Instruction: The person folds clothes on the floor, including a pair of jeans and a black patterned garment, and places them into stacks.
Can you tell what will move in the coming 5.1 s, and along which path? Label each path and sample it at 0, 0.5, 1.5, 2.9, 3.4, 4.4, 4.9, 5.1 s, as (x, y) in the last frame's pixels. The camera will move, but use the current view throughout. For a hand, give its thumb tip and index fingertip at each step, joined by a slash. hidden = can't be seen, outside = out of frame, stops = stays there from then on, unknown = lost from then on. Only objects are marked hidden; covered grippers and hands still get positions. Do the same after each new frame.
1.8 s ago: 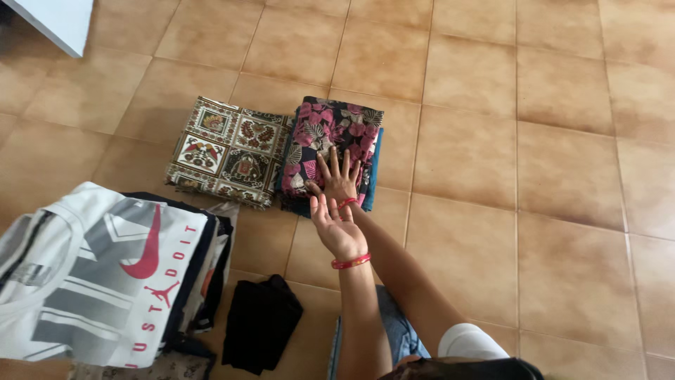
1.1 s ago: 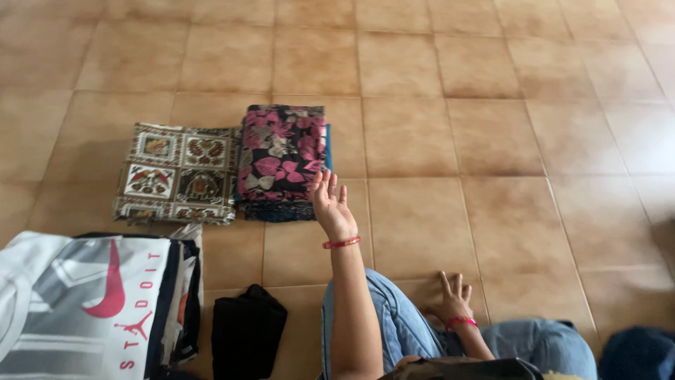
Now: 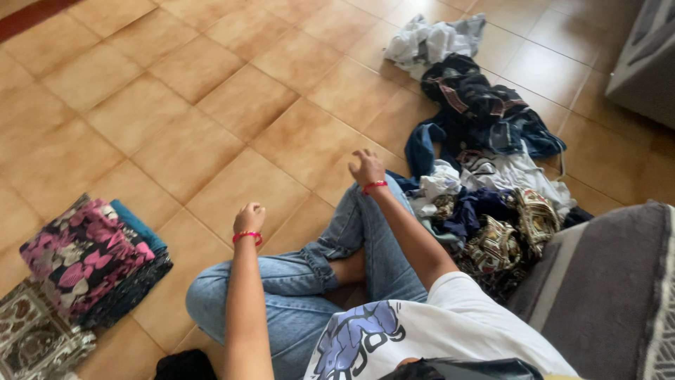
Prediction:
blue drawstring jeans: (443, 139) (443, 139) (402, 95) (251, 114) (243, 165) (253, 164) stops
black patterned garment: (469, 93) (469, 93) (469, 93) (469, 93) (469, 93) (469, 93) (368, 84) (380, 91)
white garment with blue round prints: (439, 184) (439, 184) (439, 184) (439, 184) (379, 169) (412, 169) (431, 182) (431, 182)
left hand: (264, 206)/(259, 201) (278, 214)/(273, 212) (281, 202)/(271, 197) (286, 208)/(285, 206) (278, 203)/(278, 196) (264, 204)/(264, 203) (263, 216)/(260, 216) (260, 221)/(256, 221)
right hand: (350, 164)/(354, 154) (362, 173)/(371, 163) (323, 89)/(321, 81) (171, 90)/(160, 50) (324, 176)/(326, 172) (429, 161)/(432, 160) (327, 125)/(326, 113) (357, 127)/(364, 116)

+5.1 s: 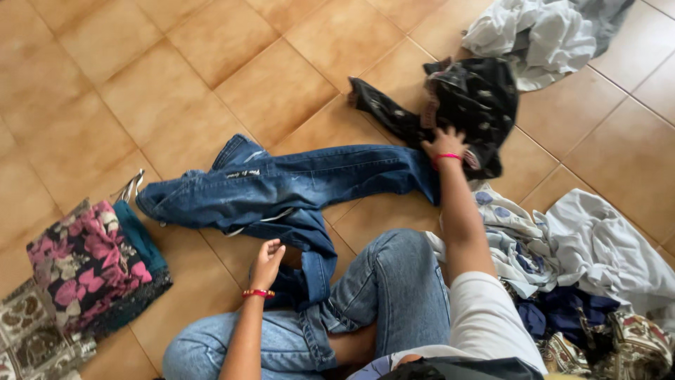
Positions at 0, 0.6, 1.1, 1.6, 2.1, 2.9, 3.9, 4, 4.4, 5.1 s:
blue drawstring jeans: (283, 190) (279, 200) (279, 252) (337, 220) (283, 248) (284, 221) (306, 186) (301, 181) (295, 183) (305, 199)
black patterned garment: (467, 107) (591, 178) stops
left hand: (284, 247)/(280, 242) (316, 256)/(308, 234) (264, 248)/(269, 241) (245, 229)/(232, 222) (145, 276)/(131, 273) (185, 246)/(144, 239) (296, 213)/(278, 188) (290, 205)/(273, 181) (329, 226)/(324, 206) (319, 244)/(313, 231)
right hand: (422, 144)/(436, 129) (443, 227)/(446, 218) (399, 270)/(384, 250) (507, 238)/(519, 206) (399, 166)/(420, 153) (433, 120)/(464, 105) (449, 145)/(466, 136) (463, 153)/(481, 147) (462, 154)/(472, 154) (488, 174)/(496, 175)

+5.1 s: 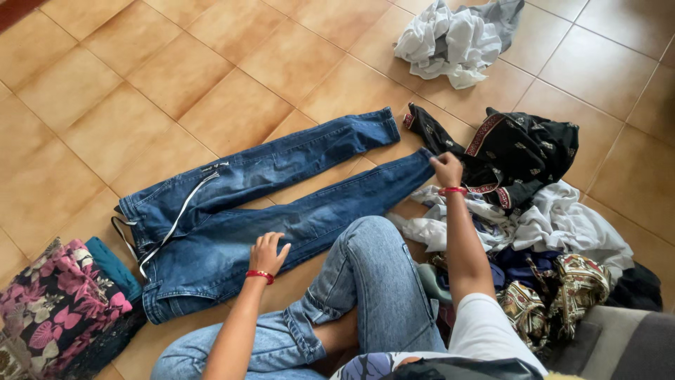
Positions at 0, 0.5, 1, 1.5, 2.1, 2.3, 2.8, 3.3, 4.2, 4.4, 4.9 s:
blue drawstring jeans: (269, 206) (276, 197) (271, 200) (273, 197) (288, 216) (284, 221) (287, 216) (298, 211) stops
left hand: (291, 248)/(283, 237) (304, 223)/(296, 204) (225, 169)/(224, 151) (196, 182)/(193, 170) (215, 280)/(228, 257) (215, 278)/(226, 259) (264, 229)/(257, 217) (305, 188)/(303, 183) (231, 198)/(215, 212) (225, 192)/(220, 182) (165, 250)/(140, 242)
right hand: (429, 157)/(437, 158) (389, 163)/(405, 147) (379, 116)/(380, 101) (385, 118)/(383, 110) (429, 167)/(427, 161) (433, 160)/(431, 156) (417, 138)/(435, 132) (439, 138)/(446, 139) (435, 148)/(435, 144) (440, 145)/(441, 140) (364, 159)/(365, 145)

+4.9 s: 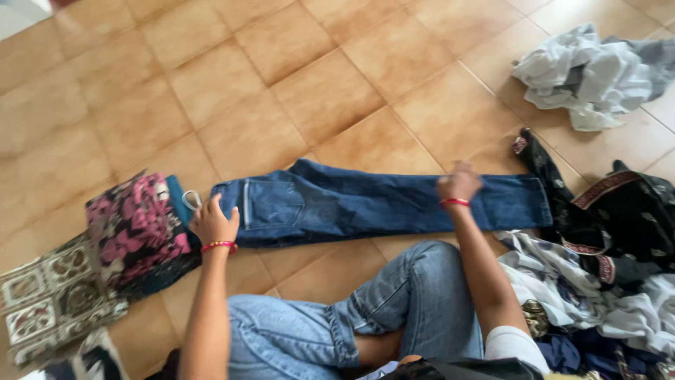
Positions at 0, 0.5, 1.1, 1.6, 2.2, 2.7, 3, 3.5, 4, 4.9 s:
blue drawstring jeans: (364, 206) (377, 196) (374, 191) (367, 197) (367, 191) (368, 193) (372, 194) (375, 192) (372, 192) (359, 189)
left hand: (238, 210)/(220, 196) (229, 219)/(222, 226) (230, 217)/(226, 225) (248, 191)/(239, 198) (248, 187)/(226, 175) (237, 185)/(224, 177) (226, 184)/(221, 185) (292, 184)/(292, 188) (229, 176)/(241, 185) (325, 216)/(323, 192)
right hand: (448, 178)/(454, 164) (301, 154)/(312, 150) (304, 195)/(304, 171) (251, 221)/(249, 188) (286, 158)/(287, 147) (290, 149)/(292, 138) (298, 139)/(301, 129) (299, 130)/(304, 122) (255, 187)/(253, 171) (509, 202)/(505, 206)

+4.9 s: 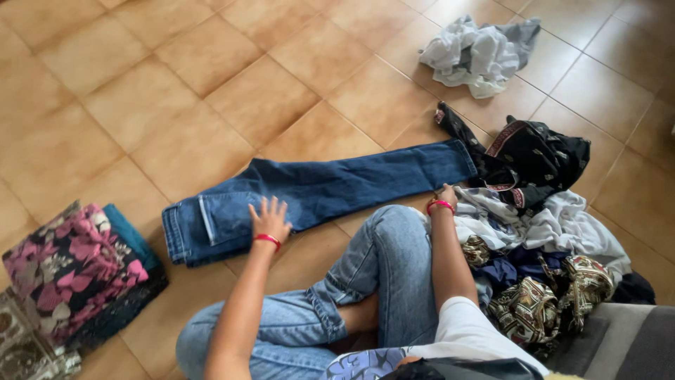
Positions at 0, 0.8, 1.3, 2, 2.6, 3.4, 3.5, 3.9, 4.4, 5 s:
blue drawstring jeans: (316, 192) (329, 191) (329, 192) (322, 196) (304, 195) (275, 209) (274, 208) (274, 209) (276, 207) (292, 211)
left hand: (288, 225)/(282, 201) (333, 224)/(330, 199) (319, 225)/(326, 202) (257, 171)/(254, 163) (361, 199)/(354, 183) (248, 214)/(234, 218) (251, 216)/(233, 224) (253, 215)/(235, 217) (282, 205)/(273, 188) (301, 202)/(300, 190)
right hand: (446, 176)/(444, 181) (448, 163)/(448, 170) (456, 166)/(460, 174) (454, 173)/(469, 175) (390, 120)/(393, 106) (334, 183)/(329, 168) (327, 192)/(324, 171) (332, 202)/(327, 178) (346, 188)/(359, 177) (284, 199)/(285, 180)

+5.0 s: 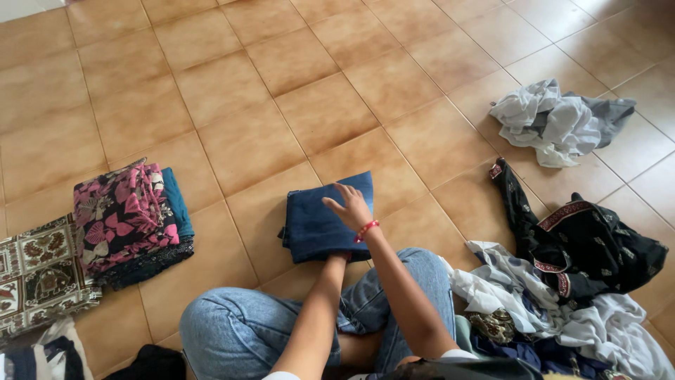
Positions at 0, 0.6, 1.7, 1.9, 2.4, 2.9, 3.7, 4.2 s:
blue drawstring jeans: (327, 220) (335, 216) (275, 215) (241, 212) (240, 204) (207, 173) (211, 179) (214, 177)
left hand: (338, 213)/(340, 201) (277, 216)/(285, 207) (261, 225)/(234, 204) (270, 243)/(253, 209) (265, 245)/(254, 202) (252, 195)/(231, 165) (247, 206)/(229, 209) (203, 197)/(212, 200)
right hand: (324, 206)/(331, 188) (327, 220)/(344, 199) (298, 251)/(298, 245) (298, 253)/(297, 246) (319, 271)/(331, 238) (326, 271)/(333, 235) (319, 274)/(324, 236) (324, 280)/(317, 232)

